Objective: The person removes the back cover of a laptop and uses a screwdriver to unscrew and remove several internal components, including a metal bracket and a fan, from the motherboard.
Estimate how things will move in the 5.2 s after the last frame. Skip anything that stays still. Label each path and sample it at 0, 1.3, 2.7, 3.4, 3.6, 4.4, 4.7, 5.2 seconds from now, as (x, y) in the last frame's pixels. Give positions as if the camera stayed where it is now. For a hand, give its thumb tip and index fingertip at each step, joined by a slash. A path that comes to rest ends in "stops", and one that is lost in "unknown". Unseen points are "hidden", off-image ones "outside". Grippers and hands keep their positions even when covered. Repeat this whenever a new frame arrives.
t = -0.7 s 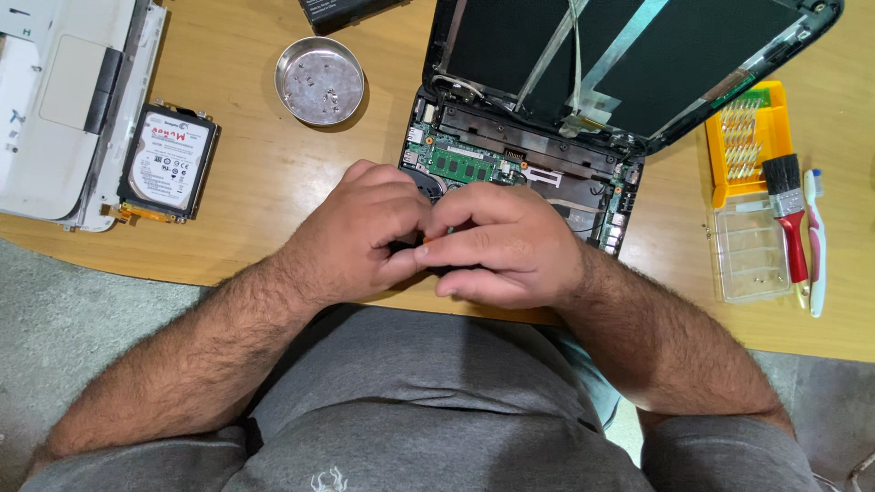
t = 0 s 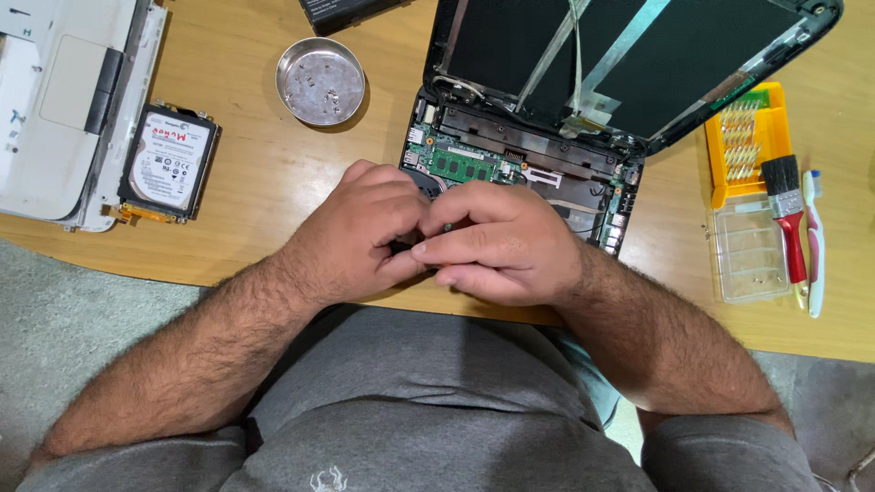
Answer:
red and orange screwdriver: hidden (446, 244) (465, 230) (466, 224) (465, 222) (555, 177) (554, 183) (488, 201)
left hand: (444, 246)/(421, 239) (445, 260)/(435, 228) (438, 240)/(425, 236) (411, 197)/(418, 197) (402, 192)/(411, 193) (391, 199)/(412, 188) (378, 197)/(403, 179) (378, 205)/(405, 177)
right hand: (439, 270)/(412, 253) (458, 244)/(440, 230) (456, 248)/(450, 208) (459, 234)/(447, 198) (456, 230)/(446, 197) (600, 150)/(587, 131) (585, 163)/(580, 139) (477, 200)/(474, 178)

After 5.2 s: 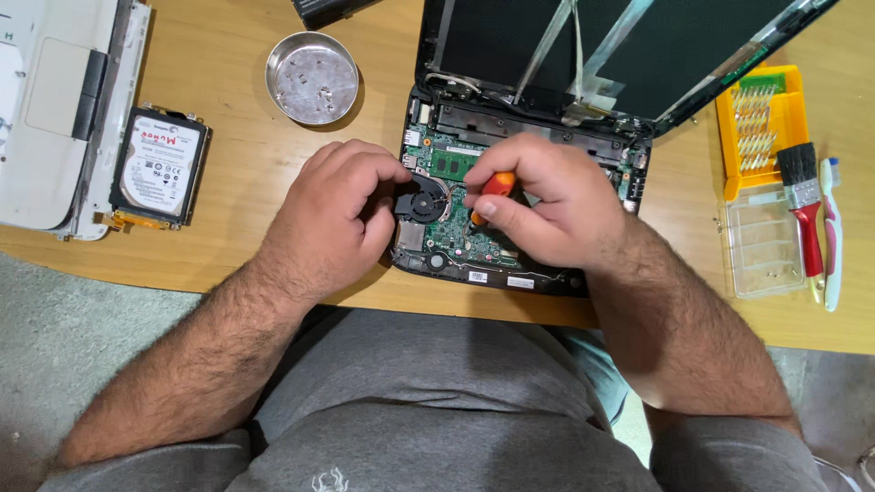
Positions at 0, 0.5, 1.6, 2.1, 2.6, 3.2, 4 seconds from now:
red and orange screwdriver: (488, 201) (517, 182) (474, 212) (468, 216) (477, 207) (491, 200) (584, 158)
left hand: (374, 206)/(401, 177) (357, 177)/(376, 165) (394, 223)/(415, 193) (406, 235)/(424, 206) (431, 232)/(423, 226) (311, 96)/(306, 78) unknown
right hand: (477, 200)/(473, 177) (527, 177)/(532, 154) (472, 218)/(463, 204) (472, 220)/(461, 203) (483, 209)/(475, 190) (486, 204)/(478, 184) (589, 143)/(592, 118)

